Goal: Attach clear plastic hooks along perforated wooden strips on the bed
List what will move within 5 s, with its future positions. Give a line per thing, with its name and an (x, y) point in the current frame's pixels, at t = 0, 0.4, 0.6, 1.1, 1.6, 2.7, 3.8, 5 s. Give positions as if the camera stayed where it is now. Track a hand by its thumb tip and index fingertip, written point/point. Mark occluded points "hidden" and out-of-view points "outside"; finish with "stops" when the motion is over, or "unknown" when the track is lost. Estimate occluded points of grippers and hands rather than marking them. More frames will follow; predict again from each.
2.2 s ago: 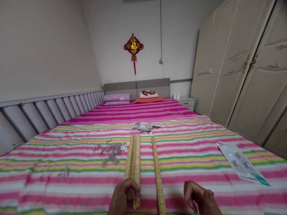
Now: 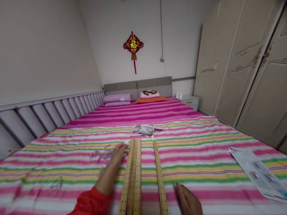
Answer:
clear plastic hook with white backing: hidden (142, 176) (155, 190) (166, 205) outside outside stops
left hand: (126, 144)/(127, 146) (141, 179)/(139, 178) (156, 194)/(155, 194) outside outside outside outside outside
right hand: (176, 186)/(176, 196) (173, 193)/(175, 200) (163, 214)/(165, 203) (170, 206)/(168, 202) outside outside outside outside

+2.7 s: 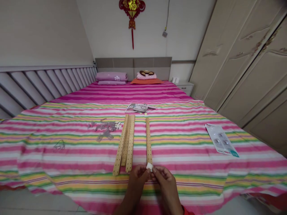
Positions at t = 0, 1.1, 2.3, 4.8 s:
left hand: (151, 168)/(150, 169) (151, 163)/(148, 165) (146, 162)/(148, 170) (116, 129)/(118, 130)
right hand: (153, 168)/(153, 169) (152, 163)/(153, 167) (155, 162)/(154, 171) unknown

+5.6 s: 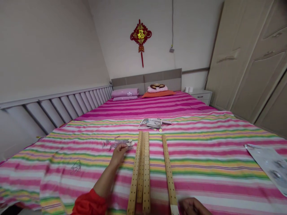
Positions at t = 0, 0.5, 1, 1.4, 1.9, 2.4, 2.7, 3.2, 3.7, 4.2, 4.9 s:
clear plastic hook with white backing: (129, 145) (132, 157) (127, 156) (128, 156) (137, 153) (155, 174) (166, 187) (177, 195) (171, 181) (174, 184) (174, 192)
left hand: (129, 146)/(127, 147) (130, 155)/(129, 157) (127, 153)/(127, 154) (129, 154)/(130, 149) (130, 162)/(130, 154) (156, 180)/(156, 175) (166, 189)/(163, 182) (179, 192)/(177, 185) (168, 178)/(166, 177) (174, 186)/(171, 185) (174, 187)/(169, 186)

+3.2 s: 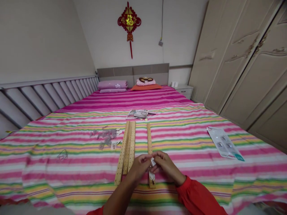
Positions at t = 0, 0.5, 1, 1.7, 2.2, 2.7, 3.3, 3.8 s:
clear plastic hook with white backing: (153, 162) (150, 153) (151, 155) (151, 161) stops
left hand: (155, 161)/(154, 157) (148, 154)/(147, 153) (152, 158)/(149, 157) (152, 159)/(149, 160) (151, 160)/(149, 161) (150, 160)/(148, 161) (150, 160)/(147, 161) (126, 146)/(126, 147)
right hand: (151, 157)/(151, 156) (152, 159)/(153, 154) (154, 154)/(153, 153) (152, 156)/(153, 158) (151, 157)/(153, 159) (151, 157)/(153, 159) (151, 158)/(155, 159) (153, 153)/(156, 161)

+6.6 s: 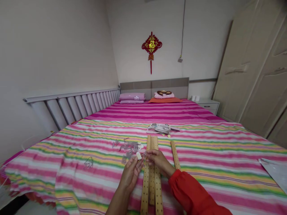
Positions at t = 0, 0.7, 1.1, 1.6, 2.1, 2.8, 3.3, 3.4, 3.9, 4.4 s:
clear plastic hook with white backing: (139, 156) (181, 182) (188, 190) (190, 181) (184, 177) (182, 179) stops
left hand: (138, 158)/(137, 157) (179, 184)/(182, 186) (182, 181)/(188, 193) (192, 181)/(186, 183) (185, 177)/(183, 180) (177, 177)/(179, 181) (177, 178)/(178, 181) (178, 178)/(178, 181) (178, 179)/(176, 177) (140, 150)/(142, 149)
right hand: (145, 155)/(146, 153) (183, 179)/(178, 171) (195, 188)/(194, 190) (195, 184)/(194, 188) (187, 174)/(187, 179) (183, 174)/(188, 182) (183, 175)/(187, 182) (183, 175)/(187, 183) (183, 174)/(188, 183) (188, 172)/(188, 182)

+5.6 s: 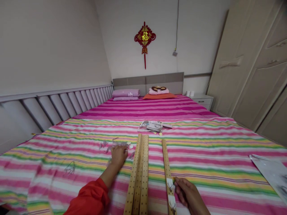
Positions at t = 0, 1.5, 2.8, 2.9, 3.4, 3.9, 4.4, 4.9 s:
clear plastic hook with white backing: hidden (122, 159) (167, 171) (171, 173) (172, 166) (169, 167) (168, 168) (167, 169)
left hand: (126, 151)/(127, 150) (121, 158)/(118, 158) (168, 176)/(164, 159) (171, 177)/(169, 160) (174, 164)/(168, 162) unknown
right hand: (176, 176)/(176, 186) (123, 161)/(127, 163) (170, 168)/(168, 166) (173, 169)/(171, 166) (175, 164)/(175, 167) (171, 164)/(173, 169) (169, 165)/(172, 170) (169, 166)/(173, 171)

